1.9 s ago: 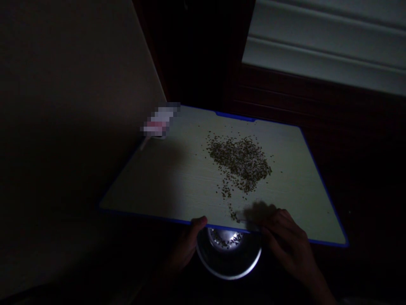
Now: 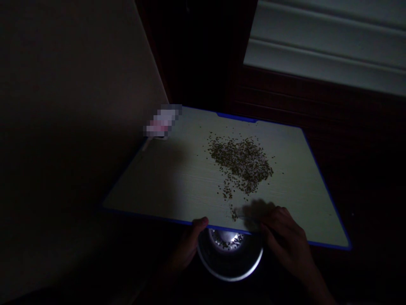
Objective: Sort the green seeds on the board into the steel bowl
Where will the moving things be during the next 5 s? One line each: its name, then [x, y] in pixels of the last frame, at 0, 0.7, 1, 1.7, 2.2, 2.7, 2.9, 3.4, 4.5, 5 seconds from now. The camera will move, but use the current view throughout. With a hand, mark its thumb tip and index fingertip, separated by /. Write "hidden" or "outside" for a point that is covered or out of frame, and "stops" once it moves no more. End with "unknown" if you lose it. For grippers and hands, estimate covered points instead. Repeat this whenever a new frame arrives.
small clear plastic spoon: [248, 217] [249, 226] [249, 216] [247, 221] [248, 227] [244, 225] [244, 225] [247, 221] [243, 223] [246, 216]
right hand: [264, 230]/[257, 221] [265, 238]/[255, 229] [265, 229]/[259, 222] [263, 233]/[254, 223] [264, 238]/[254, 228] [261, 236]/[250, 228] [262, 235]/[252, 227] [264, 232]/[254, 222] [260, 235]/[249, 226] [262, 227]/[254, 219]

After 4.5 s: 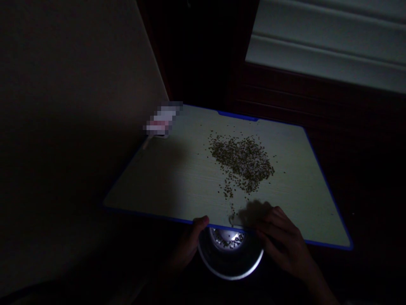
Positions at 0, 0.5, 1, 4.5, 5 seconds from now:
right hand: [261, 235]/[250, 226] [263, 227]/[255, 219] [265, 231]/[255, 221] [265, 233]/[255, 227] [261, 234]/[251, 228]

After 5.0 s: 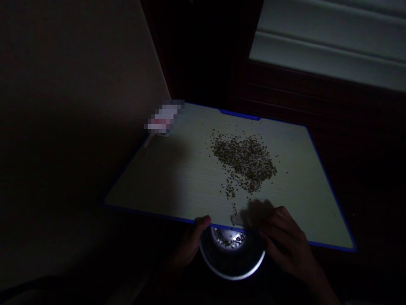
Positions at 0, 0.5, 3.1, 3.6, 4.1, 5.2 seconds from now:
small clear plastic spoon: [245, 224] [244, 225] [246, 217] [245, 225] [246, 218] [265, 214]
right hand: [263, 234]/[254, 228] [263, 238]/[253, 232] [262, 229]/[252, 220] [263, 236]/[253, 232] [262, 231]/[253, 224] [287, 228]/[284, 226]

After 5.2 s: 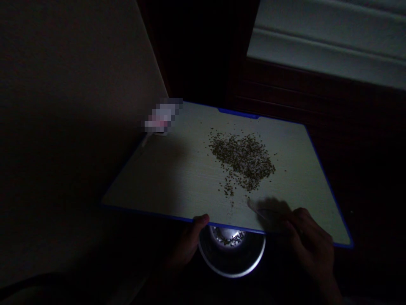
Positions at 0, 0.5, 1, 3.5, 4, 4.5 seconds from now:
small clear plastic spoon: [263, 212] [257, 207] [256, 193] [250, 219] stops
right hand: [285, 225]/[282, 224] [268, 220]/[264, 211] [271, 208]/[267, 204] [267, 232]/[260, 228] [269, 235]/[263, 231] [268, 233]/[262, 230]

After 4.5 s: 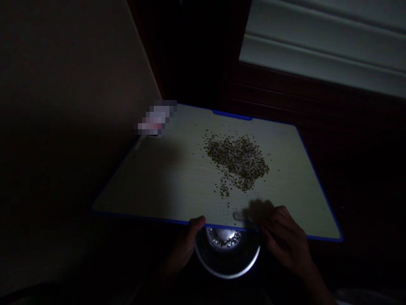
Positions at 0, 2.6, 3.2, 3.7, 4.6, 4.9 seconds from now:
small clear plastic spoon: [247, 219] [250, 208] [247, 207] [245, 209] [238, 210] [241, 209]
right hand: [264, 231]/[258, 229] [267, 215]/[261, 210] [261, 216]/[258, 206] [260, 218]/[251, 208] [252, 220]/[247, 213] [256, 222]/[254, 213]

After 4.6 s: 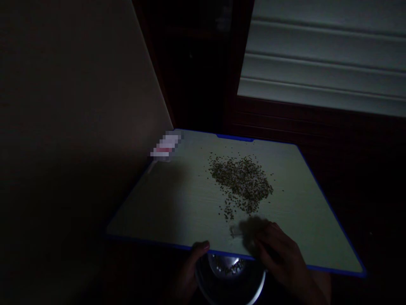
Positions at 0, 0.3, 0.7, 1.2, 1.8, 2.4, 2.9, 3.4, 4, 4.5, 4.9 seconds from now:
small clear plastic spoon: [244, 235] [246, 233] [246, 228] [246, 237] [245, 239] [244, 246] [244, 235] [244, 243] [242, 246] [229, 248] [232, 236]
right hand: [259, 246]/[253, 238] [264, 249]/[260, 238] [259, 242]/[255, 234] [262, 251]/[257, 243] [261, 252]/[253, 245] [260, 257]/[255, 256] [261, 248]/[255, 241] [261, 254]/[254, 248] [261, 260]/[252, 250] [247, 268]/[238, 257] [246, 255]/[238, 249]

